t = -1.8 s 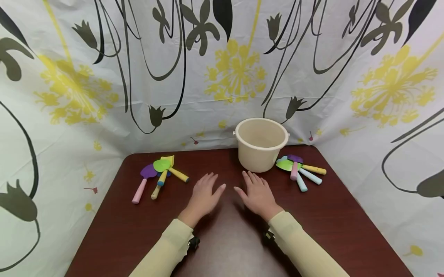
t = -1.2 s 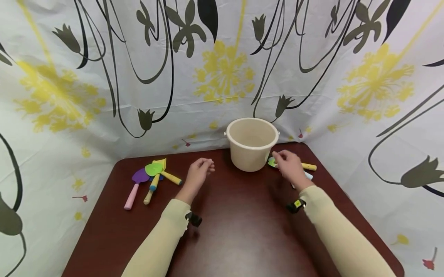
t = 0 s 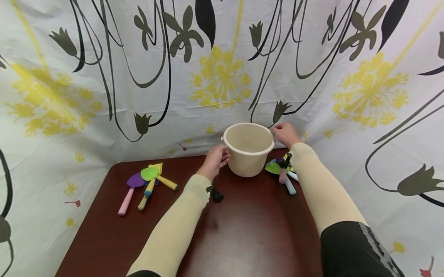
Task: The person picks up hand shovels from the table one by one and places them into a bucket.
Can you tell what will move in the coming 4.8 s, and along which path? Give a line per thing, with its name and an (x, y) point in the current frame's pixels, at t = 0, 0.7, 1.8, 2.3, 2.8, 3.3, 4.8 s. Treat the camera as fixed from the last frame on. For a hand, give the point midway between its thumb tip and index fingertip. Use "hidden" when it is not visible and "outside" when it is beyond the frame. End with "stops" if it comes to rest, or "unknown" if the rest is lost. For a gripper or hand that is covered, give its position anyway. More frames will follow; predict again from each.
cream plastic bucket: (248, 149) (248, 149) (231, 158) (221, 165) (216, 169) (214, 174) (214, 177)
left hand: (232, 147) (234, 145) (210, 153) (198, 158) (192, 162) (190, 166) (191, 170)
right hand: (276, 129) (272, 131) (259, 141) (251, 149) (247, 153) (245, 158) (245, 161)

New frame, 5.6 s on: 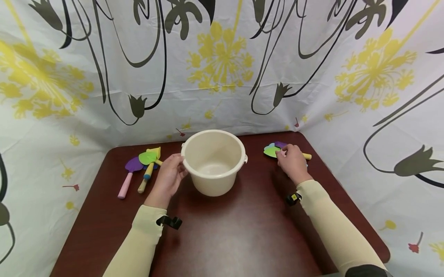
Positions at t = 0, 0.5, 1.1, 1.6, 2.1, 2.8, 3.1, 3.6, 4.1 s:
purple shovel with pink handle: (283, 149) (283, 149) (283, 151) (284, 149) (288, 148) (291, 146) (290, 145) (287, 142) (285, 138)
right hand: (284, 151) (286, 155) (287, 159) (290, 155) (294, 154) (301, 147) (302, 145) (301, 143) (300, 140)

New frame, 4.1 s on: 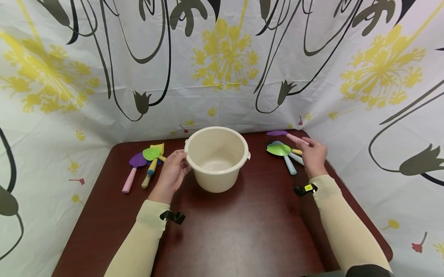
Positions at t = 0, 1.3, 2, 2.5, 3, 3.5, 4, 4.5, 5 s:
purple shovel with pink handle: (289, 136) (275, 126) (266, 121) (257, 124) (248, 128) (240, 135) (231, 141) (226, 144) (223, 146)
right hand: (304, 138) (291, 129) (284, 125) (277, 126) (268, 129) (259, 135) (250, 140) (247, 141) (241, 144)

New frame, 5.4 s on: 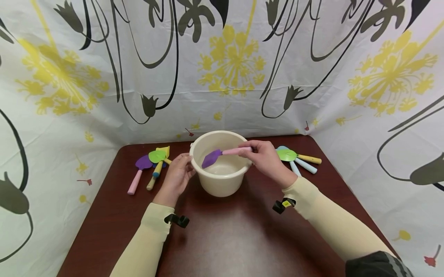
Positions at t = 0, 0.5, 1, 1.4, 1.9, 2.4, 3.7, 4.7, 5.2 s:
purple shovel with pink handle: (225, 152) (222, 154) (219, 159) (219, 162) (219, 164) (220, 166) (224, 171) (227, 167) (227, 167)
right hand: (242, 149) (235, 152) (229, 155) (227, 156) (226, 160) (226, 166) (233, 172) (231, 161) (268, 147)

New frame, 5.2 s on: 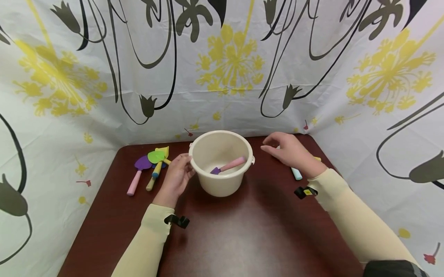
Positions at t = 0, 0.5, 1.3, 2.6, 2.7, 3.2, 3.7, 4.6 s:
green shovel with yellow handle: (297, 155) (297, 155) (297, 155) (298, 156) (297, 156) (296, 155) (295, 153) (290, 148)
right hand: (267, 147) (301, 147) (317, 157) (317, 161) (317, 161) (316, 159) (315, 155) (311, 146)

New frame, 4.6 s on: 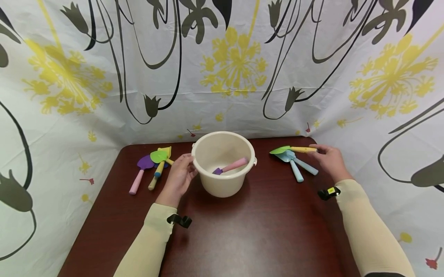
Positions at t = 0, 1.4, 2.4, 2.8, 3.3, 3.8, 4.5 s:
green shovel with yellow handle: (293, 149) (285, 134) (278, 124) (270, 126) (259, 130) (249, 137) (240, 148)
right hand: (313, 149) (306, 131) (301, 121) (293, 122) (282, 126) (269, 130) (254, 138)

